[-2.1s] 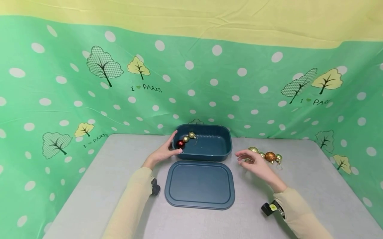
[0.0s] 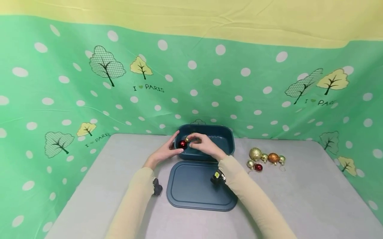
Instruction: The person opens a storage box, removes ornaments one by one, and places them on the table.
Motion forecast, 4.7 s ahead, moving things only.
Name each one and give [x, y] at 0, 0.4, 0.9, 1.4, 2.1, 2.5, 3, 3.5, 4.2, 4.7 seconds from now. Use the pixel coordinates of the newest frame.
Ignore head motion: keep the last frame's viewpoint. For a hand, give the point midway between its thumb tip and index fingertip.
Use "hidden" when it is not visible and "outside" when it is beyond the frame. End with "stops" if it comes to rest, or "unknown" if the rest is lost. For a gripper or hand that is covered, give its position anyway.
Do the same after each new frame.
larger shiny red ball ornament: [183, 144] [183, 144] [184, 145] [185, 146] [189, 143] [195, 144] [202, 144] [208, 152] [227, 164] [246, 166]
right hand: [186, 142] [181, 141] [180, 146] [179, 150] [185, 143] [191, 143] [198, 144] [205, 151] [225, 165] [244, 167]

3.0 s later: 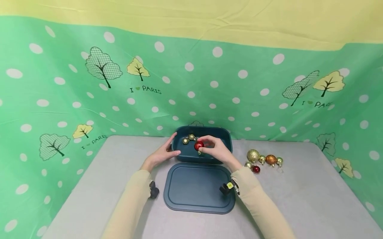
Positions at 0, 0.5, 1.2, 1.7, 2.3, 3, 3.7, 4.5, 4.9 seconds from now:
larger shiny red ball ornament: [199, 145] [205, 154] [224, 166] [243, 168] [261, 166] [268, 162] [264, 164] [262, 167] [262, 168]
right hand: [196, 145] [202, 153] [222, 167] [242, 169] [261, 166] [269, 163] [262, 165] [264, 163] [253, 162]

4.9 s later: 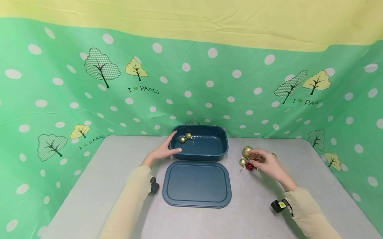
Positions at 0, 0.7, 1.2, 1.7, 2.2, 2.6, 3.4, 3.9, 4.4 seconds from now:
right hand: [248, 158] [221, 157] [204, 151] [195, 145] [189, 141] [183, 138] [179, 141] [179, 145] [179, 145]

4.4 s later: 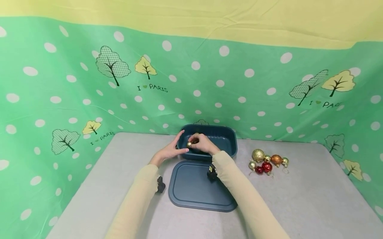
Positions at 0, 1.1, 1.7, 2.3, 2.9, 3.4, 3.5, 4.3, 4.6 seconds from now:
small gold ball ornament: [190, 144] [195, 140] [200, 145] [213, 153] [228, 159] [241, 165] [246, 165] [273, 165] [277, 168]
right hand: [186, 145] [193, 140] [198, 145] [211, 152] [227, 159] [240, 166] [246, 166] [274, 166] [278, 168]

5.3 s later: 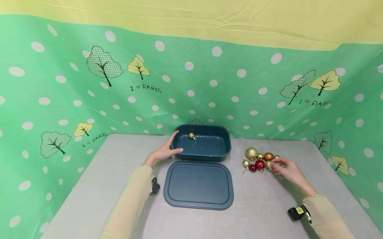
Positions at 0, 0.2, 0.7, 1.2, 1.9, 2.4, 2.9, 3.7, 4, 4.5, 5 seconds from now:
right hand: [271, 165] [271, 166] [273, 165] [261, 161] [236, 157] [226, 153] [216, 148] [203, 142] [199, 139] [194, 139] [190, 137]

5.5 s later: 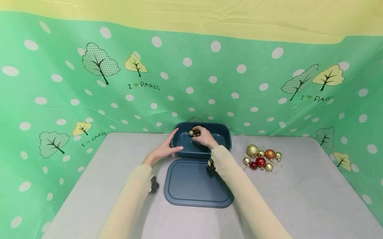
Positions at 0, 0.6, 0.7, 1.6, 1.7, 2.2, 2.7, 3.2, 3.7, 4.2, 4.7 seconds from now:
small gold ball ornament: [191, 133] [188, 137] [188, 138] [188, 138] [187, 138] [192, 140] [203, 144] [220, 145] [240, 144] [258, 146] [273, 150]
right hand: [190, 134] [186, 138] [185, 139] [184, 138] [185, 138] [190, 139] [201, 144] [219, 146] [240, 145] [258, 147] [274, 150]

